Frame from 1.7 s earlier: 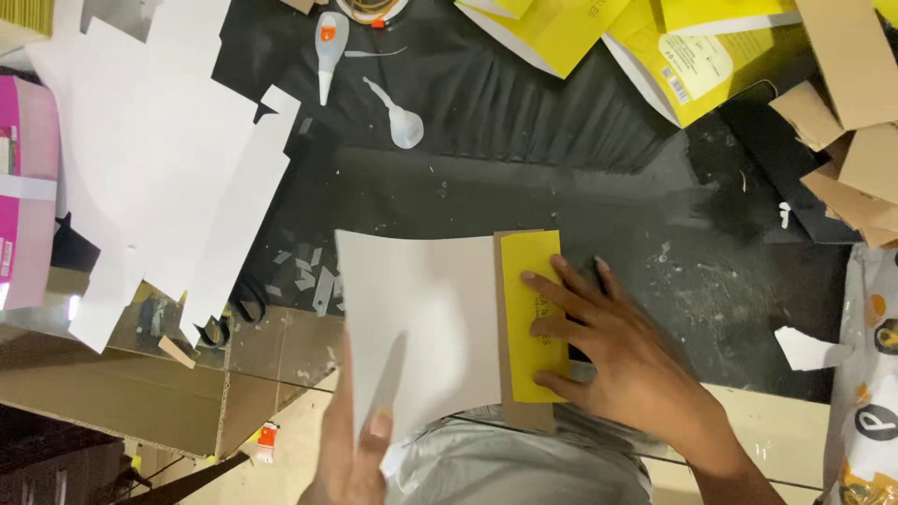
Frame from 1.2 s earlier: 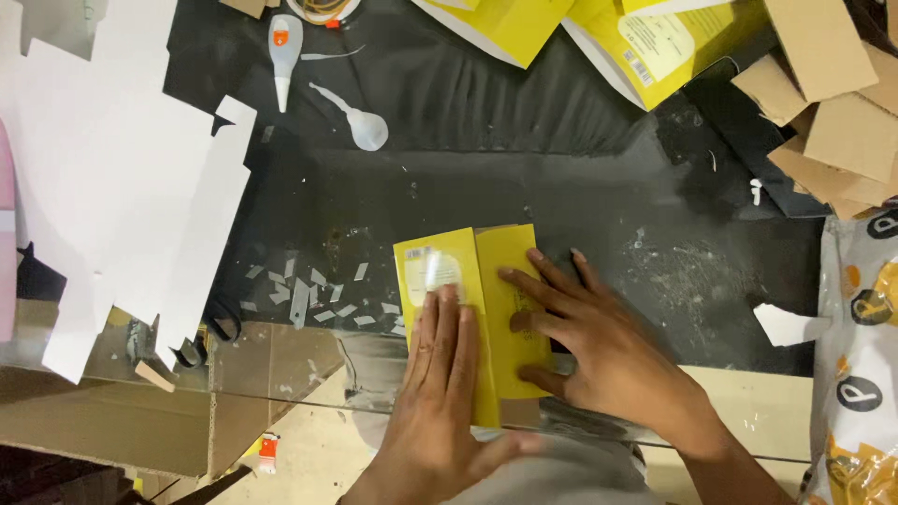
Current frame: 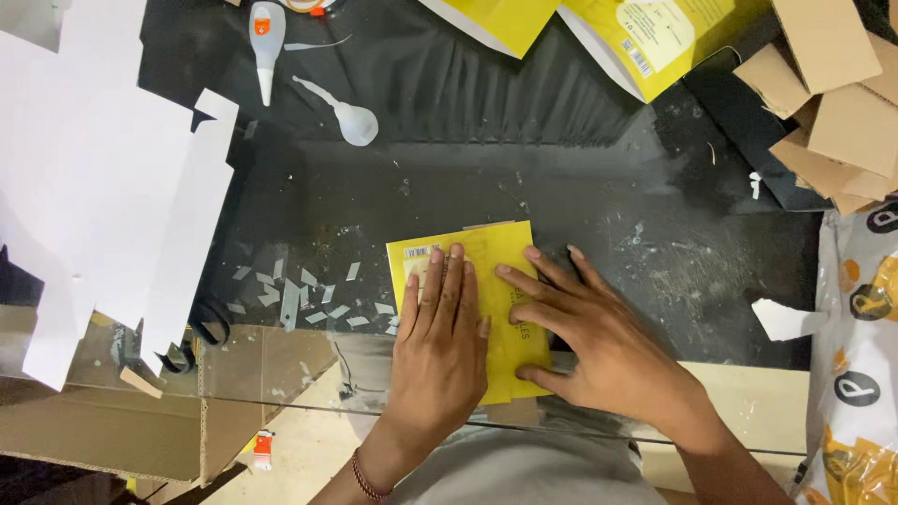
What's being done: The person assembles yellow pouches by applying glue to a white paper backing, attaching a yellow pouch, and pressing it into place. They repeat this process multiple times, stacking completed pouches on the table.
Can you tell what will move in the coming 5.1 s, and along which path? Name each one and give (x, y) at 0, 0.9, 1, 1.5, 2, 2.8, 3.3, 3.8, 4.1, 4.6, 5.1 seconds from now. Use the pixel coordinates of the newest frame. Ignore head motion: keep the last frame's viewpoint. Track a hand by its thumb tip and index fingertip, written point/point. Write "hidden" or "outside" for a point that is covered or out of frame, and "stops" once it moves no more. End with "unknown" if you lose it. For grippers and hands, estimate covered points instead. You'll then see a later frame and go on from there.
left hand: (482, 320)/(471, 264) (485, 317)/(472, 265) (486, 319)/(472, 265) (499, 353)/(479, 293) (511, 389)/(481, 319) (488, 309)/(463, 249) (489, 280)/(459, 217) (475, 275)/(463, 221) (462, 265)/(448, 220) (432, 256)/(422, 241) (430, 252)/(422, 246)
right hand: (522, 377)/(518, 330) (521, 373)/(519, 330) (521, 375)/(519, 331) (522, 374)/(519, 329) (524, 373)/(520, 329) (525, 377)/(521, 331) (523, 376)/(519, 333) (530, 343)/(536, 310) (567, 356)/(575, 339) (505, 434)/(520, 425) (501, 434)/(521, 428)

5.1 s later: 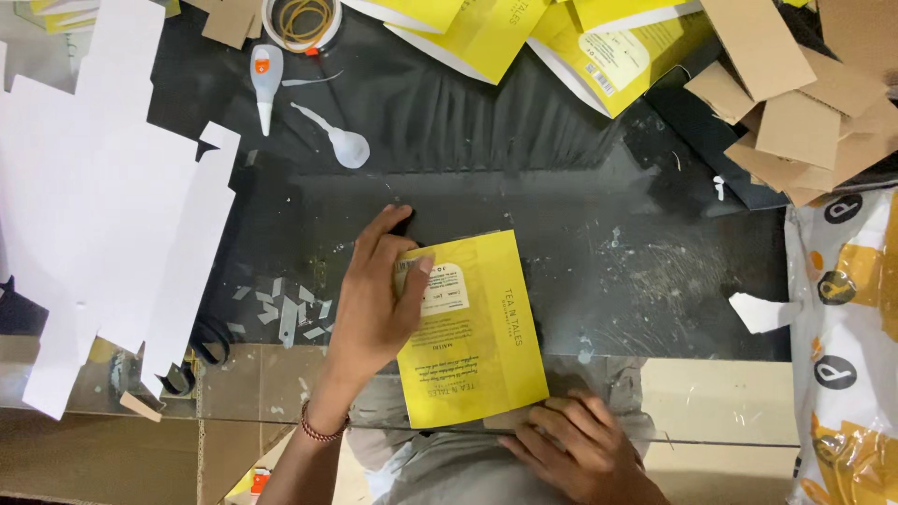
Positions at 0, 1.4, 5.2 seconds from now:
yellow paper pouch: (467, 330) (546, 272) outside
brown cardboard strip: (495, 334) hidden (560, 277)
left hand: (425, 260)/(418, 255) (402, 310)/(376, 241) unknown
right hand: (503, 439)/(522, 431) (612, 345)/(635, 300) outside

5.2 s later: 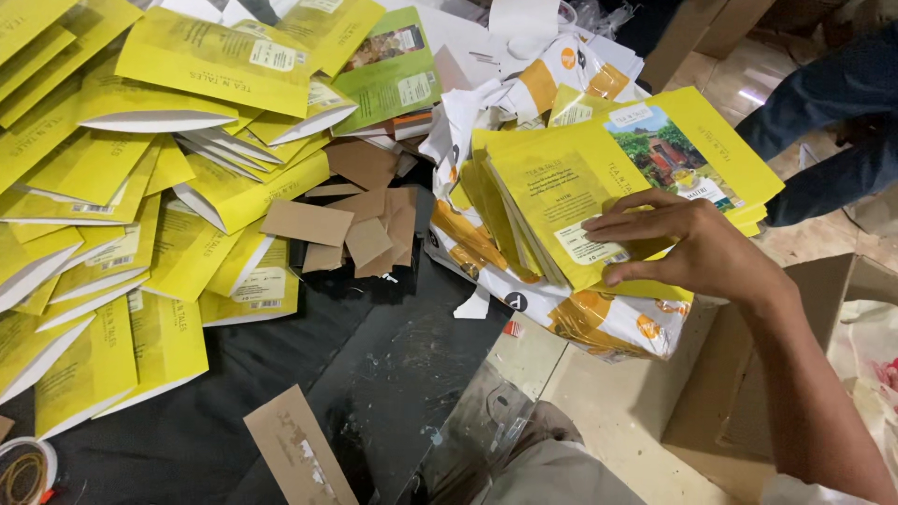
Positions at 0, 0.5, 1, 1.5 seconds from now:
brown cardboard strip: (302, 454) (302, 454) outside outside
yellow printed pouch sheet with white back: (631, 175) (637, 183) (350, 457) outside
right hand: (608, 284)/(587, 236) (627, 247)/(605, 227) outside (359, 441)/(334, 399)

